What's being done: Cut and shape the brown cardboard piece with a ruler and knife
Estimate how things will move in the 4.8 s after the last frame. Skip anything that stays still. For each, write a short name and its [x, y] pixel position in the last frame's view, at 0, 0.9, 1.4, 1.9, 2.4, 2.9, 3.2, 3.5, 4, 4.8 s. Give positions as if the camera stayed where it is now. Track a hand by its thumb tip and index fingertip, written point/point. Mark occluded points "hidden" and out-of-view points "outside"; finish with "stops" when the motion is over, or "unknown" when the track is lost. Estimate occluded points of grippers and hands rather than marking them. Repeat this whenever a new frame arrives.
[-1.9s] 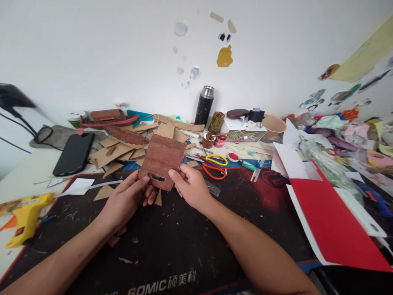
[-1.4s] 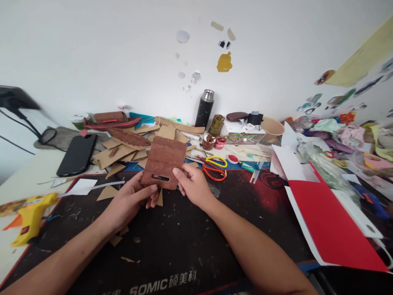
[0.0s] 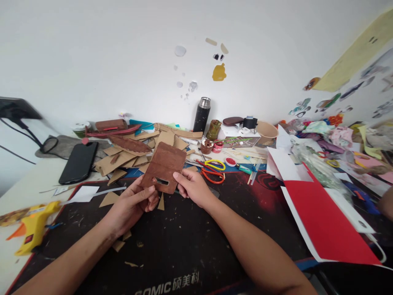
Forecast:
brown cardboard piece with slot: [165, 167] [164, 169] [154, 165] [163, 166] [168, 167] [169, 168] [170, 167] [169, 167] [169, 168] [163, 166]
left hand: [156, 186]/[153, 184] [148, 176]/[143, 183] [146, 174]/[138, 184] [155, 183]/[147, 185] [158, 187]/[150, 187] [159, 188]/[151, 187] [160, 188]/[151, 187] [159, 187]/[151, 186] [160, 188]/[152, 187] [157, 179]/[148, 182]
right hand: [170, 172]/[179, 183] [170, 172]/[180, 183] [171, 172]/[174, 178] [163, 187]/[163, 189] [160, 192]/[158, 189] [161, 192]/[159, 191] [161, 192]/[161, 192] [162, 192]/[162, 192] [161, 192]/[160, 191] [160, 192]/[156, 188]

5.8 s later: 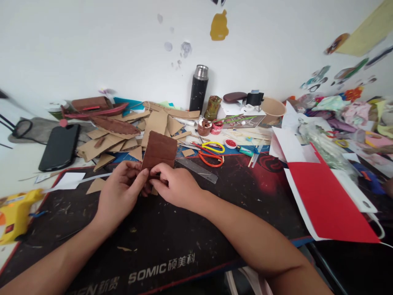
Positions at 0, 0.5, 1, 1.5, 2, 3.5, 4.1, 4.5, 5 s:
brown cardboard piece with slot: [160, 152] [141, 144] [158, 154] [157, 154] [158, 154] [154, 153] [160, 151] [157, 155] [158, 155]
left hand: [152, 169]/[141, 170] [130, 157]/[123, 161] [135, 171]/[145, 167] [141, 176]/[145, 173] [142, 176]/[145, 171] [137, 173]/[139, 173] [138, 163]/[139, 164] [145, 167]/[139, 174] [143, 166]/[139, 174]
right hand: [150, 182]/[148, 176] [165, 153]/[168, 156] [166, 151]/[171, 159] [165, 152]/[172, 160] [165, 152]/[172, 161] [163, 154]/[172, 163] [165, 151]/[170, 158] [161, 160]/[164, 161] [161, 159]/[166, 162]

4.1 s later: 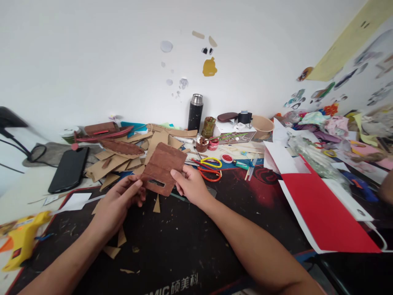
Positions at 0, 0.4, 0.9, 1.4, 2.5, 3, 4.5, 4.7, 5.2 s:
brown cardboard piece with slot: [163, 169] [160, 172] [161, 173] [159, 175] [150, 164] [155, 165] stops
left hand: [143, 181]/[143, 182] [150, 184]/[143, 191] [149, 183]/[143, 192] [146, 182]/[141, 191] [146, 182]/[143, 184] [151, 183]/[149, 185] stops
right hand: [168, 169]/[172, 175] [163, 177]/[166, 178] [164, 176]/[168, 179] [167, 170]/[170, 177] [161, 177]/[168, 181] [160, 180]/[169, 184] stops

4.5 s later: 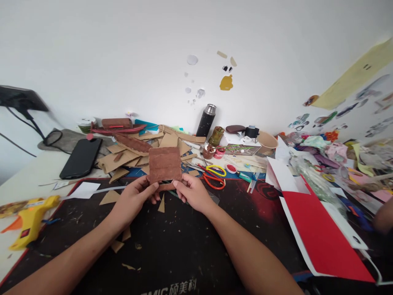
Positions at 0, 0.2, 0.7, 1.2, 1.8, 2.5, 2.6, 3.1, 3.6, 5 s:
brown cardboard piece with slot: [165, 167] [165, 168] [165, 167] [165, 167] [165, 168] [164, 168] [164, 168] [163, 168] [164, 169] [160, 180]
left hand: [164, 182]/[159, 187] [162, 181]/[159, 186] [163, 183]/[158, 187] [164, 182]/[159, 186] [163, 182]/[159, 188] [160, 181]/[157, 186] [160, 180]/[157, 186] [159, 179]/[155, 185] [158, 180]/[156, 184] [149, 176]/[144, 178]
right hand: [169, 181]/[175, 187] [170, 182]/[176, 187] [170, 182]/[177, 188] [170, 182]/[177, 188] [169, 183]/[175, 188] [174, 175]/[178, 186] [173, 176]/[178, 187] [171, 179]/[177, 187] [172, 179]/[176, 186] [180, 173]/[178, 181]

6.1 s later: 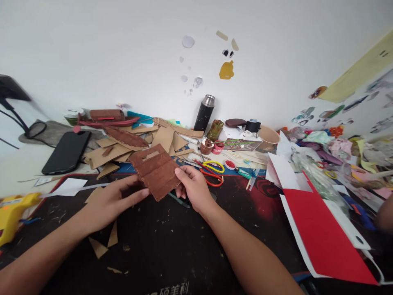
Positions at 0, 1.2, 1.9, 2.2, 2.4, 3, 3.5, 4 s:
brown cardboard piece with slot: [156, 171] [142, 164] [162, 182] stops
clear plastic ruler: [210, 196] [210, 196] [210, 196] [185, 186] [187, 183] [189, 194] [163, 205] [170, 199]
green utility knife: [179, 201] [162, 190] [203, 188] [199, 188] [202, 187] [213, 195] [181, 197] [184, 186]
left hand: [148, 189]/[145, 183] [138, 174]/[140, 164] [151, 189]/[156, 179] [148, 189]/[152, 178] [147, 189]/[151, 177] [145, 183]/[148, 171] [144, 189]/[147, 185] [150, 203]/[158, 198]
right hand: [173, 167]/[176, 176] [162, 194]/[166, 186] [193, 192]/[199, 187] [197, 192]/[201, 183] [199, 194]/[204, 186] [207, 204]/[213, 204] [184, 205]/[187, 200] [180, 196]/[186, 191]

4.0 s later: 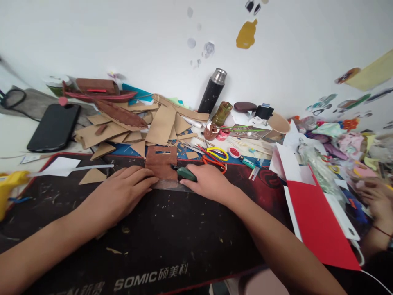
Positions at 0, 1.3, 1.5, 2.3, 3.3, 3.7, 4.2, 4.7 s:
green utility knife: [186, 174] [194, 170] [195, 170] [197, 178] [196, 185] stops
left hand: [149, 188]/[158, 183] [136, 200]/[150, 187] [133, 202]/[150, 188] [137, 194]/[145, 186] [131, 195]/[147, 185] [135, 194]/[148, 185] [135, 194]/[148, 184] [135, 194]/[150, 183]
right hand: [181, 182]/[187, 177] [184, 178]/[189, 173] [184, 177]/[189, 173] [186, 186]/[191, 178] stops

